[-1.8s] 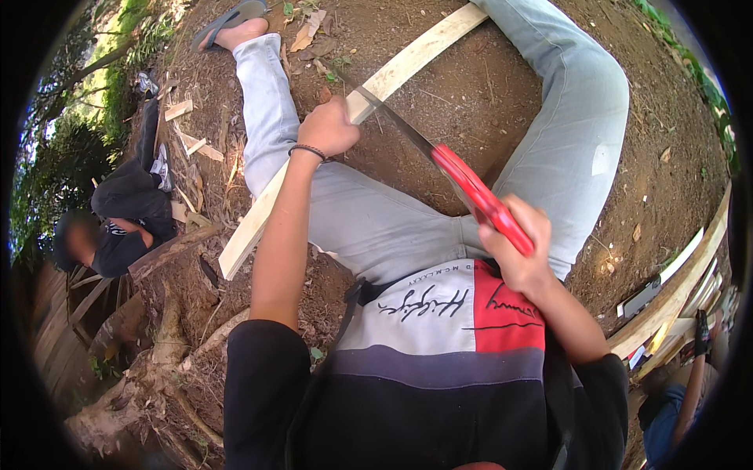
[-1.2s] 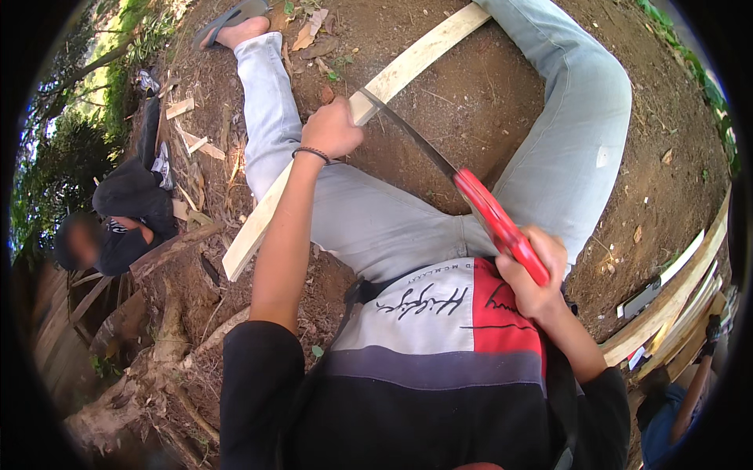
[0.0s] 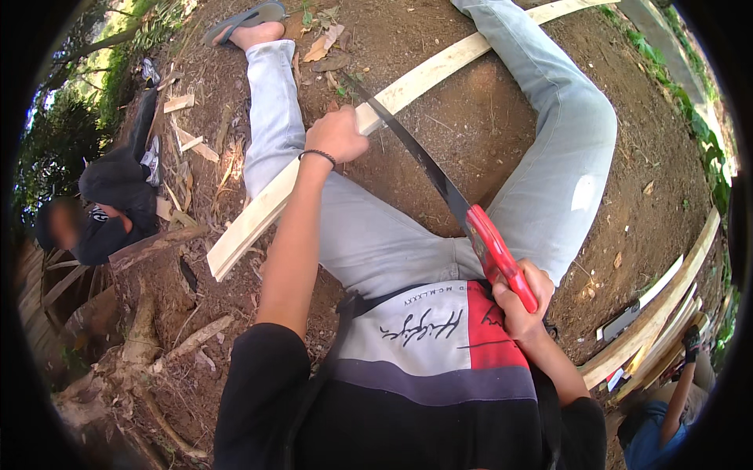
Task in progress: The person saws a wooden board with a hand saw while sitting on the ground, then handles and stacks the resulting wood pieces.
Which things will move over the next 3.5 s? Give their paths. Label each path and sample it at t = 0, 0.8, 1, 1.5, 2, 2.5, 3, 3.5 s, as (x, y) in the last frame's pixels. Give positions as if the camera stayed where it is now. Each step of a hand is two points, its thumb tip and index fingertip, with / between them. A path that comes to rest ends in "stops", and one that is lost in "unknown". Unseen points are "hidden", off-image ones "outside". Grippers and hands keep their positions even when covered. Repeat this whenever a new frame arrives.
hand saw with red handle: (456, 202) (431, 168) (458, 185) (465, 206) (469, 199) (466, 198) (470, 193) (466, 187)
long pale wooden board: (407, 89) (402, 91) (412, 73) (428, 62) (431, 53) (439, 50) (439, 51) hidden
left hand: (355, 136)/(346, 122) (364, 140)/(351, 123) (366, 126)/(356, 112) (346, 120)/(341, 106) (346, 114)/(341, 102) stops
right hand: (498, 280)/(503, 279) (482, 251)/(485, 248) (503, 275)/(508, 273) (482, 278)/(493, 275) (488, 268)/(497, 266) (487, 263)/(496, 259) (490, 258)/(499, 256) (488, 253)/(495, 249)

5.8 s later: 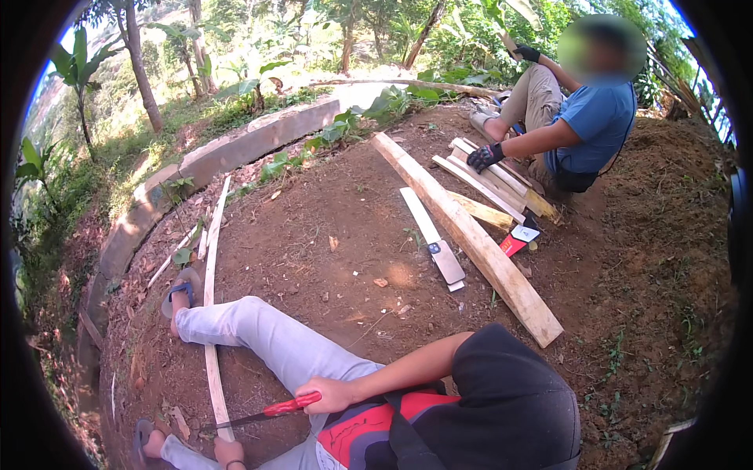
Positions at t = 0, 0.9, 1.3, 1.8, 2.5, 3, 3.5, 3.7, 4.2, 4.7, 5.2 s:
hand saw with red handle: (259, 416) (260, 416) (260, 415) (260, 415) (259, 416) (260, 415) (259, 416) (260, 416) (261, 422) (252, 395) (246, 415)
long pale wooden board: (213, 371) (214, 373) (214, 373) (213, 373) (213, 372) (214, 372) (213, 372) (212, 373) (220, 397) (226, 408) (225, 408)
right hand: (308, 412)/(308, 408) (308, 411)/(309, 408) (308, 411)/(311, 408) (308, 411)/(310, 408) (308, 411)/(305, 409) (308, 409)/(306, 407) (307, 411)/(306, 409) (308, 410)/(306, 409) (309, 426)/(310, 419) (298, 397)/(303, 392) (282, 412)/(285, 405)

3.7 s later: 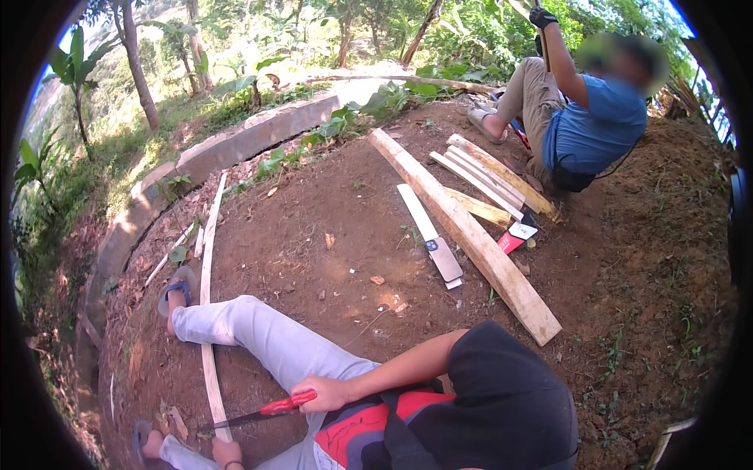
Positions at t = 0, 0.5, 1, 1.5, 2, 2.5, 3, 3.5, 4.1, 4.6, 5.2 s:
hand saw with red handle: (256, 415) (258, 421) (249, 394) (243, 414) (241, 416) (251, 410) (247, 409) stops
long pale wooden board: (209, 371) (217, 396) (223, 406) (223, 406) (221, 405) (221, 404) (214, 393) (209, 369) stops
right hand: (304, 409)/(303, 407) (305, 425)/(307, 419) (294, 397)/(299, 391) (278, 411)/(282, 404) (284, 413)/(289, 407) (280, 408)/(286, 402) (292, 412)/(298, 405) (294, 407)/(294, 403) stops

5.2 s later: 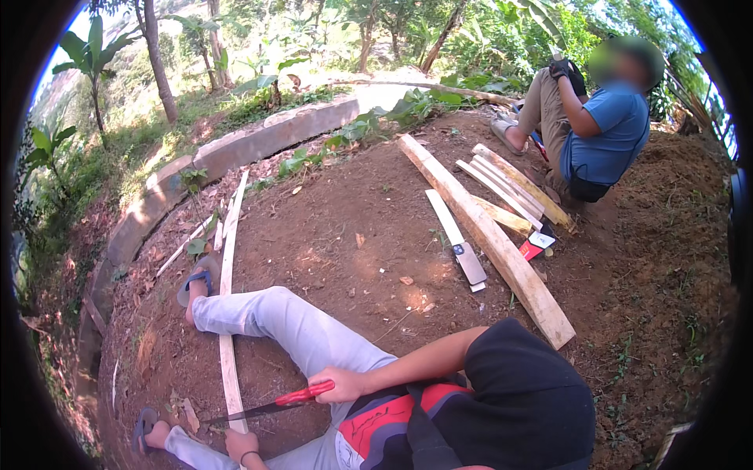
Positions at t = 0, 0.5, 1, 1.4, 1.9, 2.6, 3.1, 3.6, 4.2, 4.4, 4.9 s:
right hand: (321, 401)/(320, 398) (320, 400)/(320, 397) (316, 399)/(317, 398) (317, 399)/(317, 397) (316, 398)/(317, 397) (316, 397)/(317, 397) (316, 399)/(317, 399) (317, 399)/(318, 398) (322, 406)/(322, 401) (324, 407)/(324, 401) (330, 417)/(327, 409)

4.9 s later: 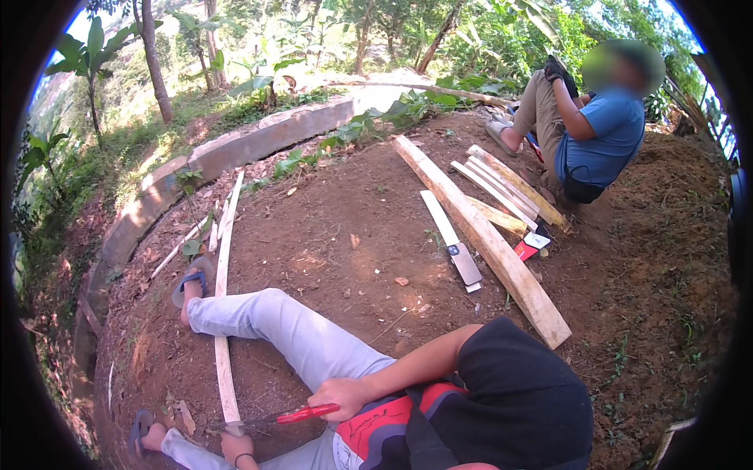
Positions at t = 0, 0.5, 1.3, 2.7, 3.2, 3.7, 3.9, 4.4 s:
right hand: (327, 418)/(324, 410) (327, 419)/(324, 411) (327, 417)/(324, 410) (326, 416)/(324, 409) (326, 417)/(325, 410) (318, 406)/(316, 400) stops

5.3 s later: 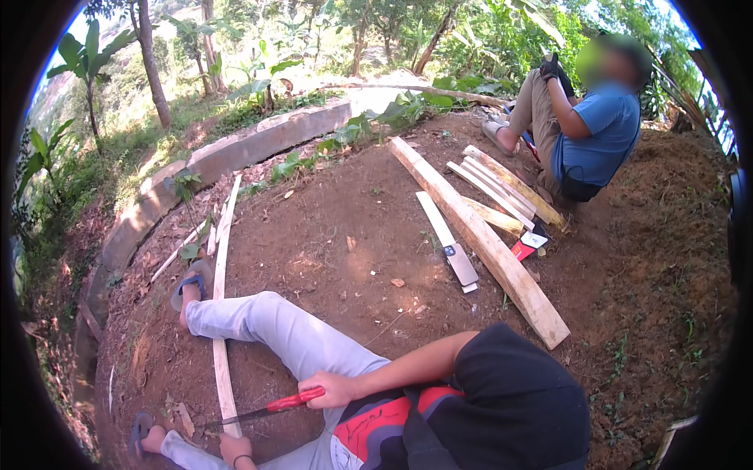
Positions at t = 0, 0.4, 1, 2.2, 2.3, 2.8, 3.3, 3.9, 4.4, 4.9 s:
hand saw with red handle: (262, 411) (261, 410) (262, 409) (263, 403) (264, 404) (281, 414) (281, 404) (247, 407) (263, 412) (258, 410)
long pale wooden board: (221, 369) (222, 369) (222, 368) (222, 369) (223, 368) (223, 389) (228, 395) stops
right hand: (312, 405)/(312, 401) (310, 403)/(310, 400) (310, 401)/(309, 401) (289, 380)/(293, 385) (289, 384)/(294, 389) (332, 410)/(338, 405) (331, 401)/(333, 397) (289, 405)/(293, 399) (303, 407)/(307, 400) (298, 405)/(304, 397)

